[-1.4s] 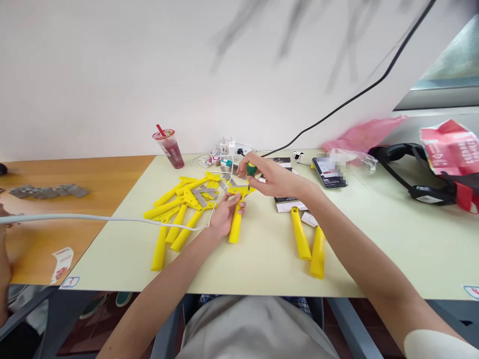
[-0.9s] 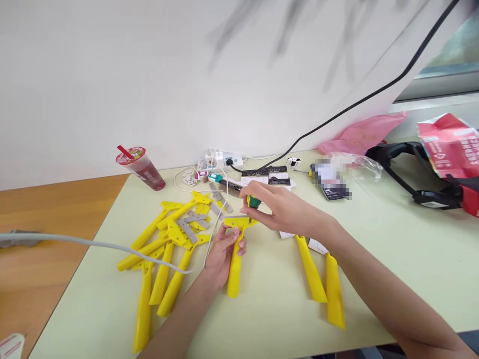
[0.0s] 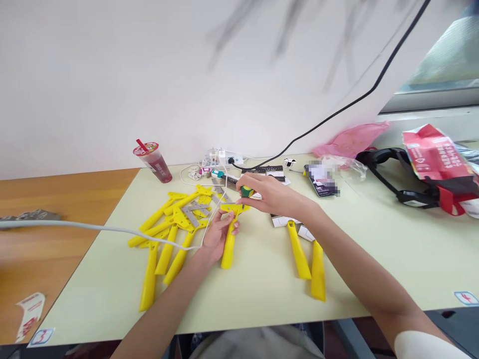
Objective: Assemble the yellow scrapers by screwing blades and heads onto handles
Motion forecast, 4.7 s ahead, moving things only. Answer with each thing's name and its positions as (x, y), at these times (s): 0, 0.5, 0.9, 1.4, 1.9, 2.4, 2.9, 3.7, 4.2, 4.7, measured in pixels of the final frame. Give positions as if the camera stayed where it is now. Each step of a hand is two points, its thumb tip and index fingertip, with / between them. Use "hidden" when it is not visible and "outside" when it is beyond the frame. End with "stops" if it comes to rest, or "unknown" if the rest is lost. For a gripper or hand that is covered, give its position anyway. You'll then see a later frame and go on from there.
green and yellow screwdriver: (245, 192) (251, 195) (250, 203) (248, 197) (248, 196) (248, 196) (249, 193) (247, 195) (251, 192) (252, 196)
right hand: (238, 200)/(238, 196) (244, 203)/(245, 198) (248, 207)/(241, 207) (238, 199)/(240, 195) (239, 204)/(240, 195) (242, 206)/(240, 196) (245, 203)/(238, 189) (240, 204)/(237, 191) (242, 200)/(246, 190) (242, 208)/(246, 195)

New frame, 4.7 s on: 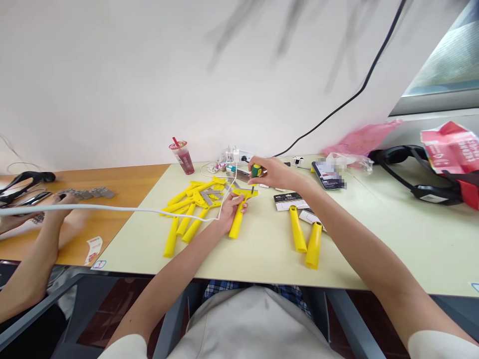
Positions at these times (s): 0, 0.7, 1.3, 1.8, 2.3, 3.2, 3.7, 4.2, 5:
green and yellow screwdriver: (256, 174) (259, 175) (263, 174) (262, 175) (269, 174) (304, 171) (307, 169) (292, 179) (287, 182)
yellow scraper: (239, 215) (239, 215) (237, 214) (238, 214) (241, 213) (237, 209) (239, 211) (241, 172) (250, 155)
black and white cardboard sleeve: hidden hidden hidden hidden hidden (275, 183) (275, 183) (273, 171) (256, 183)
left hand: (247, 196)/(238, 195) (248, 195)/(237, 196) (250, 194)/(238, 196) (249, 192)/(239, 194) (250, 192)/(241, 193) (242, 187)/(237, 188) (244, 188)/(241, 190) (246, 154)/(239, 154) (254, 131)/(239, 138)
right hand: (247, 182)/(251, 174) (243, 179)/(254, 170) (245, 176)/(262, 170) (246, 175)/(260, 172) (254, 172)/(269, 175) (287, 175)/(298, 179) (290, 173)/(301, 177) (282, 176)/(284, 181) (268, 184)/(282, 191)

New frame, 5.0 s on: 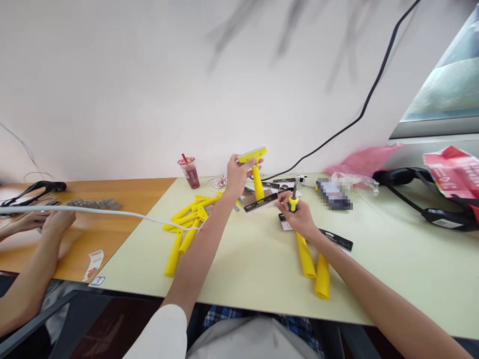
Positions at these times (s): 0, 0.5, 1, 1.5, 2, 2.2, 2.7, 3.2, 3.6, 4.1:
green and yellow screwdriver: (293, 201) (304, 195) (303, 193) (301, 194) (292, 197) (290, 201) (294, 201) stops
yellow scraper: (256, 174) (260, 179) (258, 178) (265, 179) (265, 187) (265, 189) (272, 183) (281, 179) (279, 186) (275, 185)
black and white cardboard sleeve: (262, 201) (270, 201) (275, 195) (284, 187) (275, 197) (274, 199) (283, 192) (282, 186) (277, 176) (265, 165)
left hand: (260, 152)/(246, 157) (263, 168)/(253, 173) (256, 167)/(248, 173) (261, 172)/(251, 176) (262, 177)/(254, 182) (265, 182)/(252, 185) (258, 168)/(256, 176) (283, 207)/(283, 176) (280, 187)/(273, 171) (266, 175)/(261, 163)
right hand: (273, 203)/(288, 210) (283, 195)/(296, 203) (285, 192)/(294, 201) (285, 192)/(290, 197) (277, 201)/(287, 206) (275, 205)/(284, 207) (280, 199)/(288, 200) (284, 198)/(295, 201) (279, 204)/(292, 203) (280, 201)/(292, 204)

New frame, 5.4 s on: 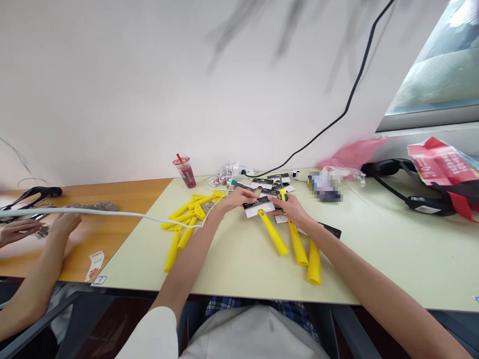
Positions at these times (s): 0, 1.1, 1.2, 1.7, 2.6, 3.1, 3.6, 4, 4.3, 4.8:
yellow scraper: (270, 228) (273, 249) stops
black and white cardboard sleeve: (258, 206) (263, 220) stops
yellow scraper: (180, 220) (175, 222) (176, 222) (202, 219) (266, 216) (265, 216) stops
left hand: (260, 203)/(260, 200) (195, 217)/(193, 210) (191, 217)/(192, 211) (212, 210)/(216, 210) (234, 199)/(235, 199) (212, 207)/(217, 208) (214, 206)/(217, 205) (215, 207)/(217, 204) (218, 210)/(218, 209) (218, 204)/(219, 203)

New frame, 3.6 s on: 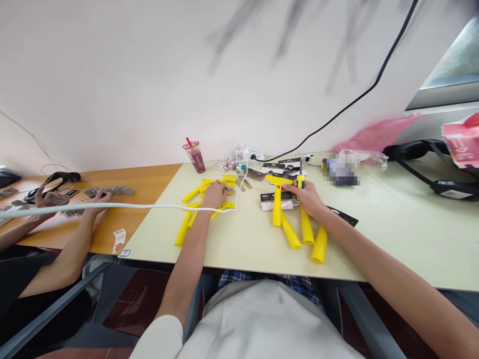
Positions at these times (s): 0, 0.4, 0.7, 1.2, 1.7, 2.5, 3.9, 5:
grey metal blade: hidden hidden (229, 193) (224, 187) (206, 179) hidden (259, 186) (243, 186)
left hand: (224, 190)/(227, 190) (225, 191)/(227, 189) (228, 194)/(228, 194) (229, 188)/(229, 187) (215, 177)/(211, 182) (216, 201)/(211, 200) (270, 189)/(274, 186) (249, 173)/(250, 175)

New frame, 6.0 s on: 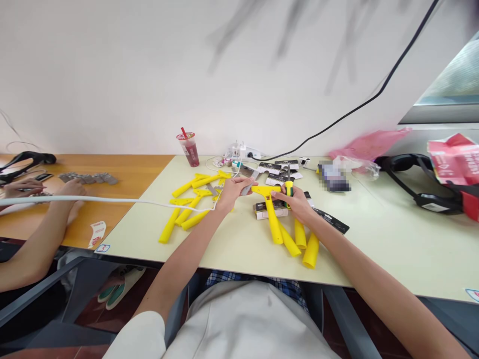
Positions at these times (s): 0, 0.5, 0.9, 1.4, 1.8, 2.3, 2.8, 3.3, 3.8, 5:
grey metal blade: (246, 188) (247, 190) (247, 190) (252, 186) (262, 188) (262, 192) (266, 189) (267, 185) (267, 185) (269, 179)
left hand: (258, 177)/(255, 181) (259, 178)/(255, 182) (260, 179)/(256, 183) (261, 180)/(257, 184) (266, 187)/(261, 189) (270, 190)/(267, 191) (263, 180)/(263, 185) (261, 182)/(257, 185) (262, 182)/(256, 186) (263, 181)/(260, 178)
right hand: (270, 194)/(284, 194) (270, 195)/(283, 194) (269, 195)/(283, 194) (269, 196)/(284, 195) (268, 198)/(283, 196) (265, 201)/(281, 197) (268, 196)/(283, 196) (270, 194)/(286, 194) (270, 193)/(286, 193) (280, 183)/(289, 189)

